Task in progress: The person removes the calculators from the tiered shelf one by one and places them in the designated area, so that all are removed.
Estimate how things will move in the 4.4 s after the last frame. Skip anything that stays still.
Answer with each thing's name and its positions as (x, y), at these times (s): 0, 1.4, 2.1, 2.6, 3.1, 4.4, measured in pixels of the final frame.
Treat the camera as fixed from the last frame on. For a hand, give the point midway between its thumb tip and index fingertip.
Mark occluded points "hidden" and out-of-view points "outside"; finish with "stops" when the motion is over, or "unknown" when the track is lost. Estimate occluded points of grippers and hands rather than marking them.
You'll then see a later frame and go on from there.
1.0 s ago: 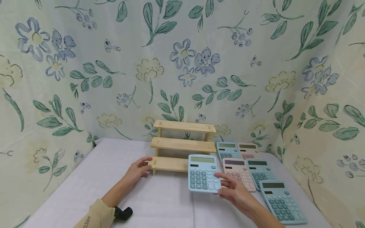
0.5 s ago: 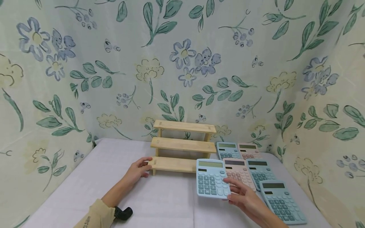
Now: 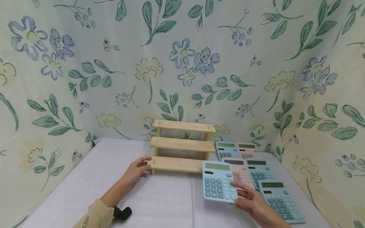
light blue calculator: (220, 182) (240, 195) (247, 199) (250, 201) (253, 201) hidden
right hand: (235, 191) (256, 204) (264, 208) (267, 210) (271, 213) unknown

